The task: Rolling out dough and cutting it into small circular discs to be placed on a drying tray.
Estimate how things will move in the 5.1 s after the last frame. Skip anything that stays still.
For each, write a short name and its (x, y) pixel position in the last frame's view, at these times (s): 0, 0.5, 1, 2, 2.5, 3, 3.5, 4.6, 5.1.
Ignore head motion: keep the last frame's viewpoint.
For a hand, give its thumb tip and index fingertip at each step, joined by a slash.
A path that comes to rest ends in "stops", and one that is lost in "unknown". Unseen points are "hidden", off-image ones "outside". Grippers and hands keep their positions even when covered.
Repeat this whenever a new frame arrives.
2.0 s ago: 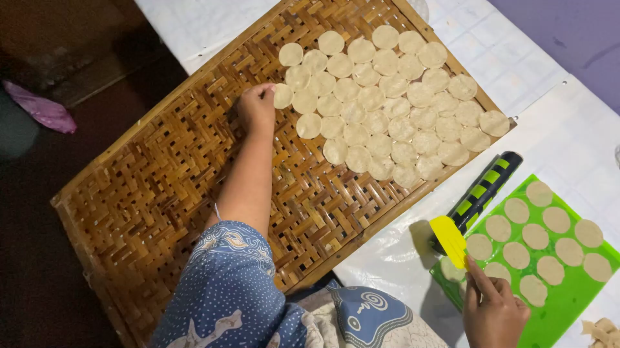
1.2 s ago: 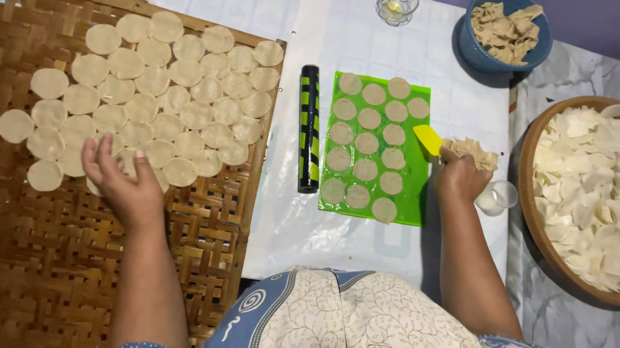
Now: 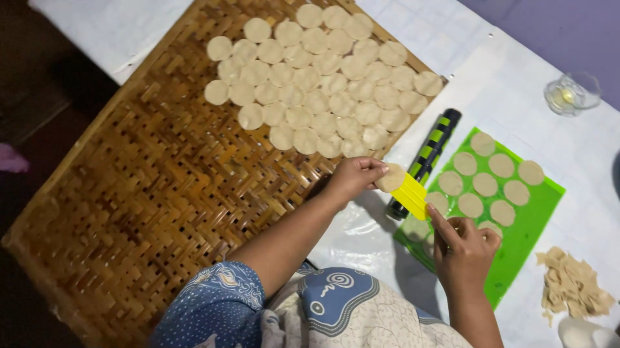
yellow spatula: (412, 196) (393, 197) (397, 198) (544, 200) (523, 178) (403, 183) (398, 188) (465, 200) (524, 207)
round dough disc: (389, 177) (210, 82) (214, 72) (209, 58) stops
round dough disc: (531, 173) (531, 173) (531, 173) (531, 173) (519, 156) (375, 165) (196, 68) (195, 37) (195, 37)
left hand: (383, 171)/(385, 171) (210, 94)/(204, 81) (203, 72)/(205, 67) (310, 119)/(305, 89) (361, 143)/(360, 126) (368, 156)/(371, 155) (197, 71)/(196, 66) (194, 48)/(164, 24) (307, 142)/(293, 112)
right hand: (440, 230)/(429, 207) (420, 228)/(413, 209) (421, 230)/(417, 211) (557, 228)/(552, 220) (527, 210)/(535, 196) (432, 212)/(424, 195) (424, 220)/(418, 200) (478, 235)/(480, 220) (533, 235)/(531, 222)

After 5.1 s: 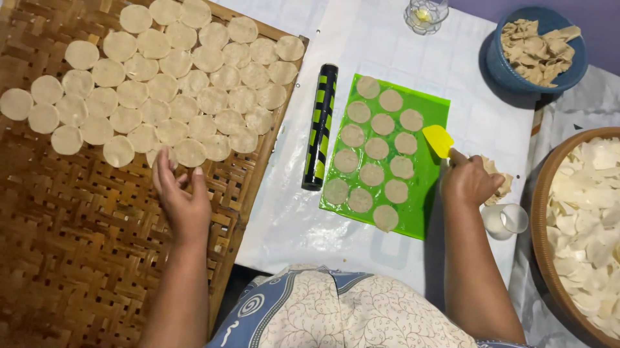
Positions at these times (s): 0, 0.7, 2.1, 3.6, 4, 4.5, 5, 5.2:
yellow spatula: (439, 142) (371, 174) (282, 189) (429, 160) (386, 158) (268, 177) (268, 162) (276, 167)
round dough disc: (411, 120) (341, 164) (30, 76) outside stops
round dough disc: (406, 143) (406, 143) (406, 143) (406, 143) (367, 142) (246, 174) outside outside
left hand: (198, 172)/(164, 149) (289, 184)/(312, 185) (5, 78)/(5, 73) (202, 177)/(171, 146) (254, 179)/(251, 155) (235, 174)/(237, 170) outside outside
right hand: (454, 165)/(449, 153) (399, 197)/(394, 183) (318, 208)/(302, 192) (447, 182)/(446, 174) (406, 184)/(405, 167) (308, 197)/(291, 183) (302, 183)/(293, 166) (310, 187)/(300, 173)

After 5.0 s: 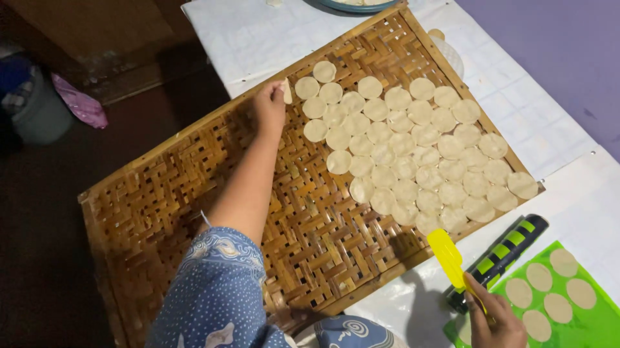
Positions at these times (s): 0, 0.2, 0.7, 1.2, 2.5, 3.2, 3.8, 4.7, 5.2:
yellow spatula: (447, 257) (439, 262) (436, 266) (572, 338) (475, 311) (443, 287) (488, 297) (589, 314) (497, 284)
round dough disc: (286, 91) (306, 79) (300, 71) (299, 66) stops
round dough disc: (558, 307) (558, 307) (558, 307) (558, 307) (444, 278) (331, 176) (315, 148) stops
round dough disc: (581, 293) (581, 293) (581, 293) (581, 293) (581, 293) (581, 293) (581, 293) (581, 293) (465, 256)
left hand: (280, 89)/(284, 83) (300, 74)/(303, 70) (289, 69)/(294, 66) (317, 99)/(309, 73) (437, 269)/(442, 267) (325, 175)/(328, 169) (300, 141)/(298, 149) (385, 204)/(390, 186) (445, 237)/(448, 242)
right hand: (468, 299)/(470, 279) (461, 304)/(461, 285) (459, 302)/(456, 287) outside outside/(493, 336) (463, 330)/(463, 311) (504, 345)/(511, 328) (590, 343)/(595, 335) (511, 328)/(519, 310)

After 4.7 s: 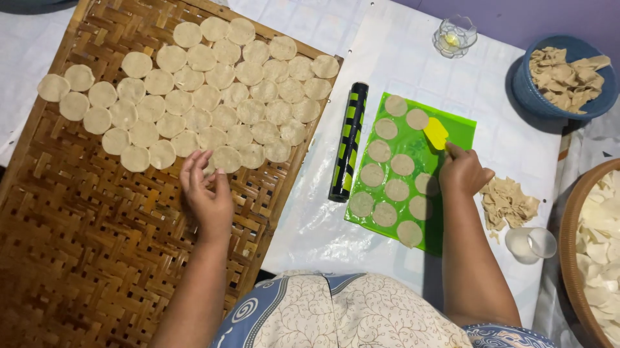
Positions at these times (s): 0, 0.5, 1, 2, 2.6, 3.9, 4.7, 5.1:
yellow spatula: (437, 134) (351, 166) (305, 176) (325, 172) (423, 152) (424, 149) stops
round dough disc: (418, 119) (324, 160) (257, 165) (121, 78) (102, 76) stops
round dough disc: (386, 129) (386, 129) (386, 129) (386, 129) (386, 129) (386, 129) (372, 139) (347, 166)
left hand: (222, 170)/(211, 152) (289, 160)/(305, 159) (246, 164)/(246, 160) (99, 68)/(101, 62) (191, 134)/(174, 108) (278, 188)/(286, 180) (291, 191)/(295, 180) (311, 161)/(328, 162)
right hand: (447, 153)/(447, 145) (380, 188)/(375, 173) (343, 194)/(333, 180) (360, 193)/(351, 179) (440, 177)/(436, 167) (432, 179)/(447, 158) (379, 136)/(380, 134) (356, 155)/(354, 150)

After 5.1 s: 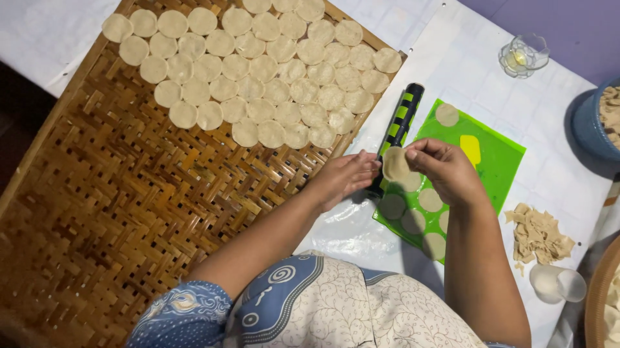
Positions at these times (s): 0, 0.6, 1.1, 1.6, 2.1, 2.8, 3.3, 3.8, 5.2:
yellow spatula: (471, 152) (471, 152) (471, 152) (471, 152) (466, 159) (455, 138) (457, 126) (397, 131) (359, 155)
round dough disc: (395, 163) (299, 120) outside (215, 0) outside stops
round dough disc: (447, 115) (447, 115) (447, 115) (447, 115) (447, 115) (447, 115) (448, 108) (373, 117) (190, 2)
left hand: (362, 151)/(374, 155) (292, 115)/(296, 111) (217, 2)/outside outside (275, 66)/(263, 30) (299, 138)/(295, 110) (309, 144)/(305, 118) (336, 117)/(362, 135) outside
right hand: (408, 154)/(407, 149) (387, 173)/(389, 148) (396, 196)/(395, 183) (417, 193)/(413, 181) (467, 189)/(479, 179) (469, 156)/(459, 149) (463, 151)/(460, 138) (424, 157)/(410, 140) (386, 181)/(370, 164)

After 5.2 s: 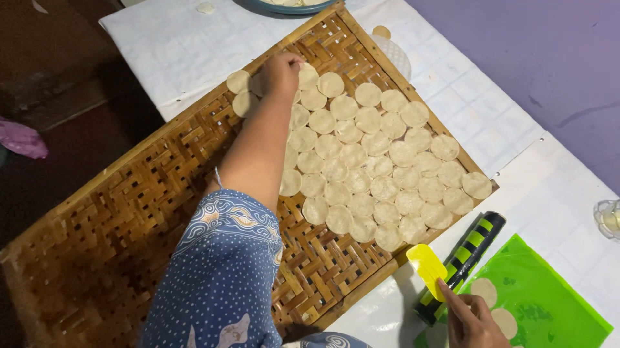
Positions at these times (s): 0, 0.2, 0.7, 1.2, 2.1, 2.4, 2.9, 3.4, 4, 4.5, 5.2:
yellow spatula: (429, 271) (431, 268) (554, 314) outside (487, 347) (445, 342) (443, 327) (460, 332) (522, 331) (520, 322) (427, 312)
round dough disc: outside outside outside outside (458, 318) (416, 313) (388, 269) (377, 240) stops
round dough disc: (518, 318) (518, 318) (518, 318) (518, 318) (518, 318) (518, 318) (518, 318) (518, 318) (518, 318) (510, 296) (372, 263)
left hand: (298, 65)/(303, 65) (292, 67)/(299, 62) (349, 144)/(353, 111) (394, 289)/(410, 269) (422, 296)/(428, 300) (402, 303)/(403, 295) (383, 267)/(387, 258) (359, 233)/(363, 219) (353, 218)/(359, 222) (396, 257)/(406, 256) (376, 259)/(376, 255)
right hand: (454, 312)/(440, 287) (454, 313)/(441, 284) outside/(552, 331) outside outside outside/(458, 347) outside/(460, 338) outside/(478, 345) outside/(524, 344) outside/(529, 339) (448, 342)/(441, 321)

